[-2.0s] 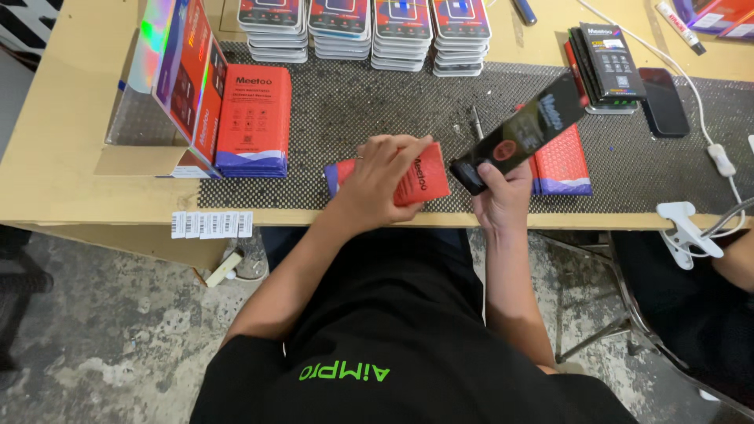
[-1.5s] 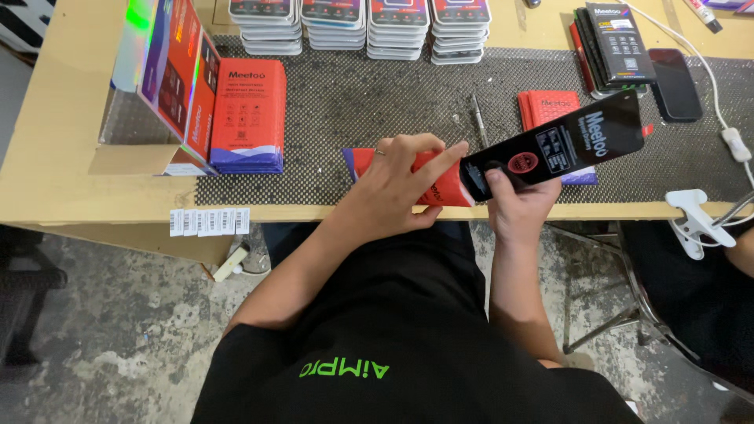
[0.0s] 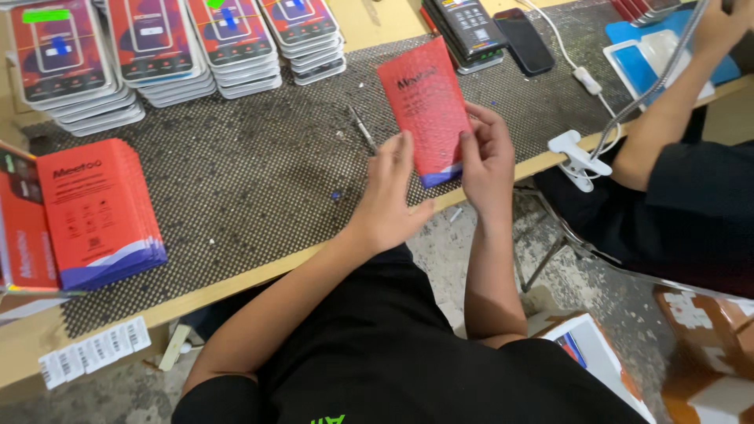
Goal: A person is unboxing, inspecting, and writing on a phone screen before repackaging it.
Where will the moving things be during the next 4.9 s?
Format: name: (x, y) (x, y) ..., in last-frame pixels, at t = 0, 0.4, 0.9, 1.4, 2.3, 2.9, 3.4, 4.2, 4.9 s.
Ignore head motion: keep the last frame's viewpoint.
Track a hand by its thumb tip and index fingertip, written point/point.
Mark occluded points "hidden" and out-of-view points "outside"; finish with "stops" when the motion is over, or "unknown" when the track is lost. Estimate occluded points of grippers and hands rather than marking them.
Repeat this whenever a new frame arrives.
red Meetoo bubble pouch: (426, 112) (423, 121) (413, 128) (398, 156) stops
red Meetoo bubble pouch: (97, 212) (97, 212) (97, 212) (97, 212) (97, 212) (214, 189) (287, 189) (281, 195) (282, 187)
phone screen with yellow back: hidden hidden hidden hidden hidden hidden hidden (363, 174) (387, 123)
left hand: (430, 202)/(407, 129) (451, 203)/(441, 143) (454, 207)/(443, 152) (451, 212)/(437, 160) (182, 256)/(140, 237) (200, 243)/(199, 238) (279, 236)/(227, 173) (278, 236)/(232, 180) (288, 231)/(253, 197)
right hand: (464, 133)/(467, 106) (462, 130)/(472, 113) (468, 125)/(467, 110) (478, 116)/(481, 106) (322, 218)/(320, 216) (340, 197)/(328, 165) (343, 174)/(351, 172) (383, 159)/(386, 164) (423, 135)/(417, 132)

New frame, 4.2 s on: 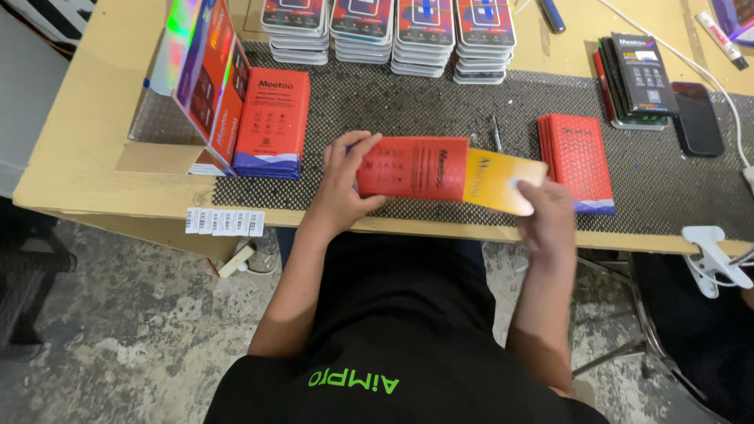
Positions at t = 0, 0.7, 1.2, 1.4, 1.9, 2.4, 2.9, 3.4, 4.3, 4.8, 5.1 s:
phone screen with yellow back: (485, 179) (530, 143) (540, 152) (542, 152) (538, 157) (466, 196) (375, 151) (385, 162) (396, 165) stops
left hand: (391, 200)/(380, 137) (398, 200)/(384, 159) (412, 212)/(389, 162) (404, 211)/(397, 181) (407, 211)/(405, 182) (436, 209)/(453, 203) (417, 156)/(401, 151) (425, 186)/(416, 160) (418, 191)/(415, 163) (414, 185)/(407, 160) (415, 191)/(408, 160)
right hand: (512, 172)/(511, 178) (562, 165)/(556, 161) (579, 170)/(572, 164) (580, 171)/(578, 161) (577, 172)/(573, 158) (500, 168)/(498, 173) (435, 173)/(427, 160) (446, 168)/(437, 152) (454, 168)/(445, 148) (451, 183)/(433, 145) (455, 177)/(440, 149)

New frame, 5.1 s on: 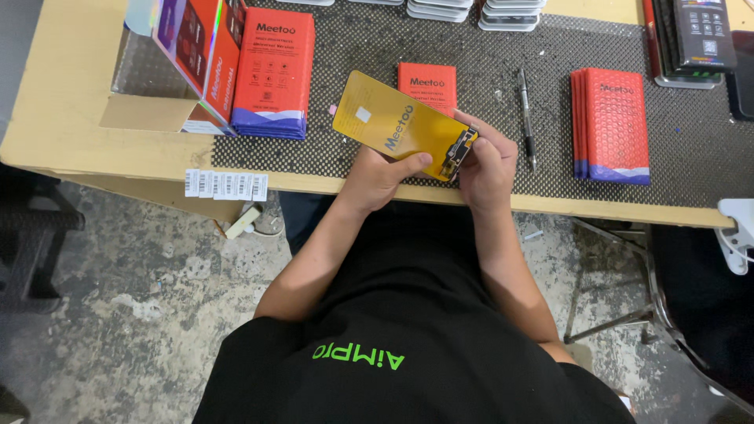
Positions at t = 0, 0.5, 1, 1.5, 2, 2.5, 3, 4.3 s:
phone screen with yellow back: (403, 126) (398, 121) (393, 118) (388, 115) (396, 119) (392, 117) (391, 116) (406, 133)
left hand: (428, 156)/(422, 121) (428, 151)/(419, 118) (425, 149)/(414, 112) (416, 141)/(405, 111) (426, 150)/(419, 121) (422, 141)/(413, 114) (414, 139)/(406, 109) (425, 169)/(426, 128)
right hand: (473, 141)/(459, 108) (469, 136)/(457, 110) (454, 142)/(452, 113) (439, 156)/(446, 107) (466, 141)/(456, 124) (454, 145)/(453, 119) (433, 168)/(442, 112) (477, 152)/(461, 154)

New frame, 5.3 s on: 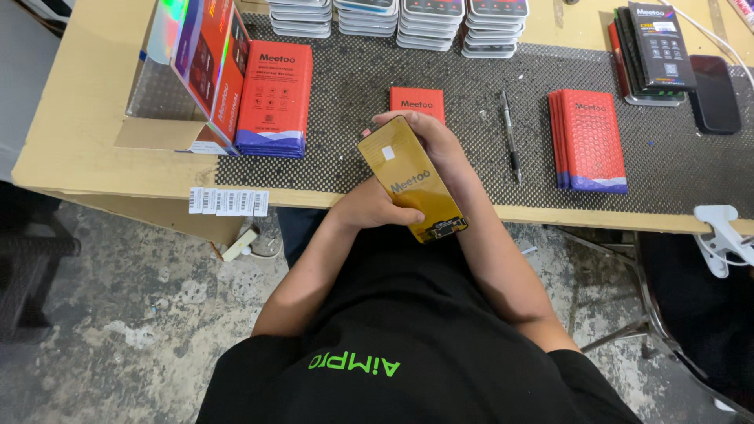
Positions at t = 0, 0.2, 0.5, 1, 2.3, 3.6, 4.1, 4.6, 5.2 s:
phone screen with yellow back: (411, 180) (413, 182) (416, 182) (445, 142) (467, 142) (430, 169) (461, 135) (429, 111) (442, 124)
clear printed protective film: hidden hidden hidden hidden hidden hidden hidden (429, 111) (442, 124)
left hand: (422, 220)/(434, 180) (421, 219)/(433, 179) (424, 223)/(436, 179) (430, 175)/(432, 121) (469, 213)/(466, 210) (422, 111)/(424, 96) (418, 169)/(440, 164) (379, 142)/(386, 136) (398, 158)/(399, 153)
right hand: (400, 117)/(367, 111) (409, 123)/(367, 129) (423, 119)/(404, 109) (454, 152)/(483, 103) (462, 154)/(465, 114) (441, 173)/(454, 123) (473, 147)/(495, 109) (493, 140)/(488, 110) (508, 121)/(512, 112)

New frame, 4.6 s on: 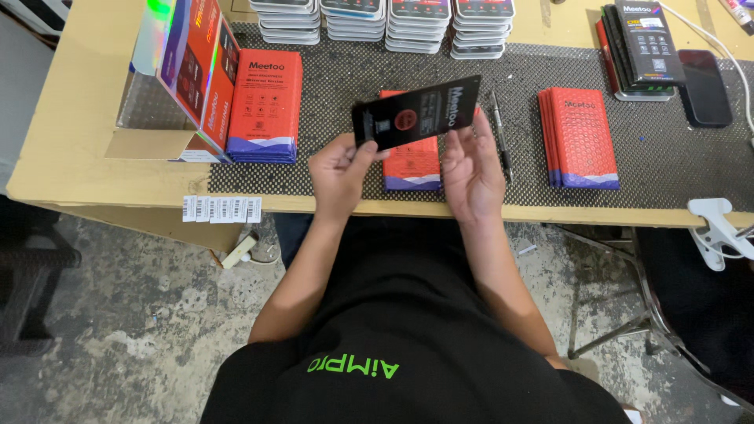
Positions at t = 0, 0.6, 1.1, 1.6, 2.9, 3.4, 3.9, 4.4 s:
phone screen with yellow back: (417, 113) (431, 126) (430, 117) (425, 106) (422, 131) stops
clear printed protective film: (417, 113) (431, 126) (428, 120) (400, 152) (415, 179) (411, 179) (411, 175) (412, 171)
left hand: (368, 146)/(374, 140) (388, 161)/(389, 156) (399, 180)/(398, 168) (389, 165)/(383, 161) (368, 150)/(374, 141) stops
right hand: (482, 141)/(476, 111) (497, 120)/(500, 111) (474, 96)/(468, 110) (399, 206)/(400, 202) (478, 190)/(478, 188) (478, 186)/(478, 184) stops

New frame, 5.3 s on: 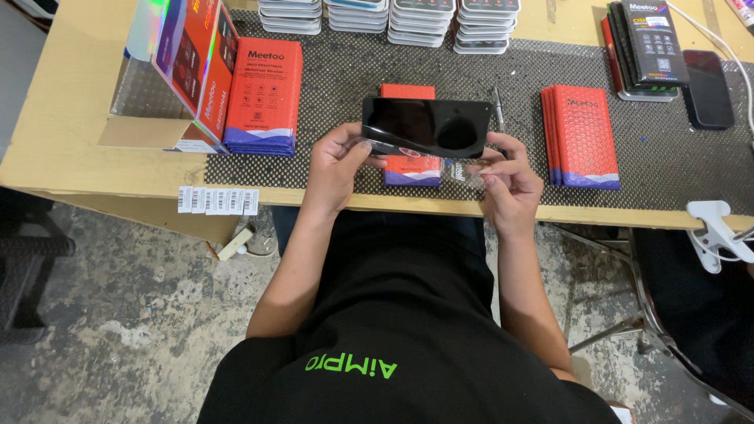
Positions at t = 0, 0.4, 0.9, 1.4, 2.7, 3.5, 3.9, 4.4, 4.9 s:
phone screen with yellow back: (425, 127) (425, 128) (428, 131) (429, 134) (429, 143) (425, 167) (426, 169) (429, 172) (432, 176)
clear printed protective film: (422, 157) (424, 156) (430, 141) (430, 137) (429, 144) (425, 167) (427, 167) (432, 167) (433, 160)
left hand: (370, 143)/(376, 128) (370, 144)/(375, 129) (373, 146)/(378, 134) (375, 147)/(379, 134) (369, 147)/(376, 134) (370, 151)/(385, 134) (373, 149)/(383, 145) (384, 149)/(397, 146) (385, 152)/(398, 151)
right hand: (485, 174)/(484, 172) (485, 172)/(485, 171) (493, 161)/(491, 162) (499, 159)/(500, 160) (489, 168)/(493, 168) (487, 171)/(489, 171) (487, 168)/(490, 168) (493, 160)/(495, 164) (503, 157)/(506, 162)

